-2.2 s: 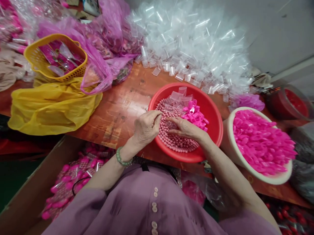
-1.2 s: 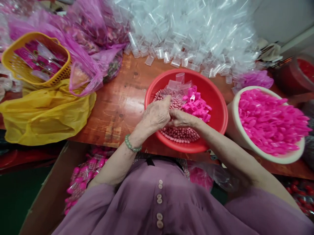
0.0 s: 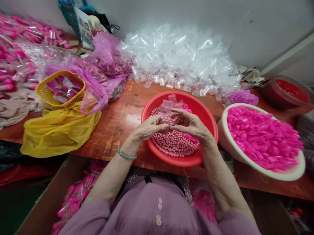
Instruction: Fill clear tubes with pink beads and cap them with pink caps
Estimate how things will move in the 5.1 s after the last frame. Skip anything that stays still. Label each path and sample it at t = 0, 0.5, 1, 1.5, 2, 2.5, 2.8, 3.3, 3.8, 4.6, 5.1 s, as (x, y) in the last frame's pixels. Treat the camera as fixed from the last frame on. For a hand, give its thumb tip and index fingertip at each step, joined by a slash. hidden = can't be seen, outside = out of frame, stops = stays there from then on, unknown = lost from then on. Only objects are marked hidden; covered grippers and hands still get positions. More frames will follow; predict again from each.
clear tube of pink beads: (167, 121) (171, 124) (173, 128) (169, 121) (165, 120) (164, 120) (164, 120) (167, 124) stops
pink plastic cap: hidden hidden hidden (190, 127) (174, 124) (179, 125) (178, 123) (181, 118) (176, 120) (171, 119) (171, 117)
left hand: (173, 127)/(174, 122) (178, 133)/(178, 125) (179, 132)/(180, 127) (178, 129)/(177, 124) (179, 127)/(176, 121) (179, 124)/(174, 124) (178, 124)/(175, 125) (181, 130)/(175, 131) (181, 133)/(176, 131) (180, 133)/(175, 130) (169, 131)/(173, 126)
right hand: (172, 128)/(168, 110) (189, 135)/(189, 134) (189, 132)/(187, 131) (190, 129)/(189, 127) (175, 129)/(171, 125) (180, 128)/(183, 123) (175, 128)/(172, 118) (180, 122)/(180, 111) (177, 122)/(173, 118) (172, 119)/(169, 114) (172, 117)/(170, 112)

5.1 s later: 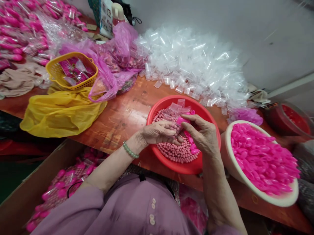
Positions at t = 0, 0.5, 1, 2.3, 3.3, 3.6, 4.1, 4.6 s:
clear tube of pink beads: (175, 129) (180, 129) (178, 126) (175, 128) (172, 133) (167, 131) hidden hidden
pink plastic cap: (181, 121) (186, 119) (189, 117) (179, 120) (177, 124) (168, 121) hidden hidden
left hand: (177, 135)/(181, 131) (181, 130)/(184, 129) (185, 132)/(187, 126) (186, 132)/(182, 130) (178, 117)/(181, 130) (167, 112)/(172, 122) unknown
right hand: (182, 122)/(180, 116) (185, 121)/(186, 115) (190, 118)/(192, 112) (181, 121)/(181, 117) (170, 134)/(174, 117) (167, 134)/(170, 113) (173, 121)/(171, 118) (166, 122)/(167, 120)

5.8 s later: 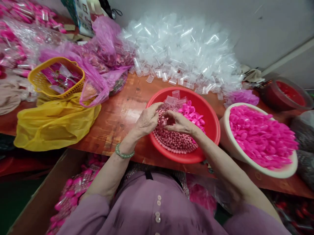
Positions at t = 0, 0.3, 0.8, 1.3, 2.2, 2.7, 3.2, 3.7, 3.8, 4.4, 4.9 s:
clear tube of pink beads: (163, 119) (171, 120) (174, 118) (173, 121) (174, 120) (171, 119) (166, 115) (169, 117) stops
pink plastic cap: hidden hidden hidden hidden (193, 118) (196, 108) (183, 117) (183, 119) (182, 120) (177, 113) (176, 113)
left hand: (159, 114)/(165, 105) (175, 129)/(179, 121) (180, 125)/(177, 121) (179, 125)/(179, 118) (182, 126)/(181, 120) (183, 128)/(180, 120) (181, 119)/(176, 120) (182, 120)/(178, 120) (183, 121)/(178, 121) (180, 126)/(176, 122) (179, 127)/(178, 123)
right hand: (163, 127)/(161, 121) (171, 128)/(167, 119) (178, 127)/(172, 112) (189, 120)/(188, 112) (191, 118)/(191, 118) (198, 107)/(195, 103) (188, 120)/(186, 114) (184, 123)/(180, 108) (182, 123)/(175, 112) (175, 116)/(178, 110) (175, 115)/(177, 110)

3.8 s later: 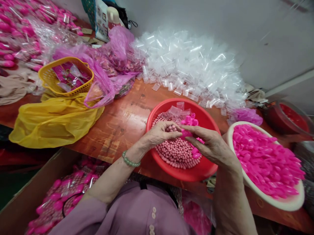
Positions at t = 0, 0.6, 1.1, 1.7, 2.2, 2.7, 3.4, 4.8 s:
pink plastic cap: (186, 134) (182, 126) (181, 126) (180, 126) (184, 124) (177, 124) (176, 123) (174, 124)
left hand: (187, 135)/(181, 134) (183, 140)/(179, 134) (182, 141)/(181, 136) (182, 141)/(179, 135) (185, 140)/(180, 133) (184, 132)/(181, 134) (181, 130)/(181, 132) unknown
right hand: (186, 138)/(180, 125) (179, 129)/(182, 123) (179, 128)/(182, 123) (177, 128)/(180, 125) (183, 124)/(186, 121) (178, 124)/(180, 123) (170, 135)/(174, 118) (174, 126)/(176, 125)

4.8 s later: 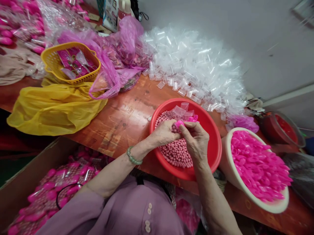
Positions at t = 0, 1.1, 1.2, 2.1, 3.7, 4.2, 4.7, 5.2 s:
pink plastic cap: (179, 124) (178, 123) (179, 122) (173, 121) hidden hidden hidden hidden
clear tube of pink beads: hidden hidden hidden hidden hidden hidden (178, 141) (182, 136)
right hand: (180, 125)/(181, 125) (172, 136)/(178, 117) (171, 136)/(179, 116) (165, 134)/(171, 115) (161, 130)/(159, 131) (166, 141)/(168, 143) (171, 136)/(173, 142) (189, 141)/(187, 132)

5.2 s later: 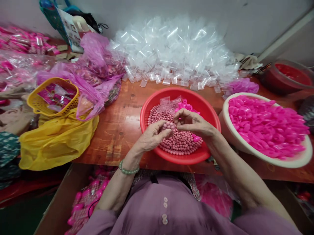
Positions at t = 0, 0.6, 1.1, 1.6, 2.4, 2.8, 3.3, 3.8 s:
clear tube of pink beads: (169, 126) (169, 127) (168, 128) (167, 123) (159, 118) (159, 117) (161, 118) (163, 121)
pink plastic cap: hidden hidden hidden hidden (179, 117) (173, 120) (178, 119) (166, 113)
left hand: (175, 131)/(173, 130) (175, 130)/(176, 131) (176, 131)/(174, 126) (177, 129)/(175, 123) (171, 117)/(166, 117) (168, 117)/(164, 116) (172, 119)/(167, 117) (177, 128)/(174, 119)
right hand: (177, 128)/(175, 120) (170, 134)/(175, 127) (186, 120)/(188, 118) (183, 119)/(181, 119) (181, 119)/(179, 111) (175, 123)/(170, 113) (175, 120)/(180, 118) (166, 115)/(166, 108)

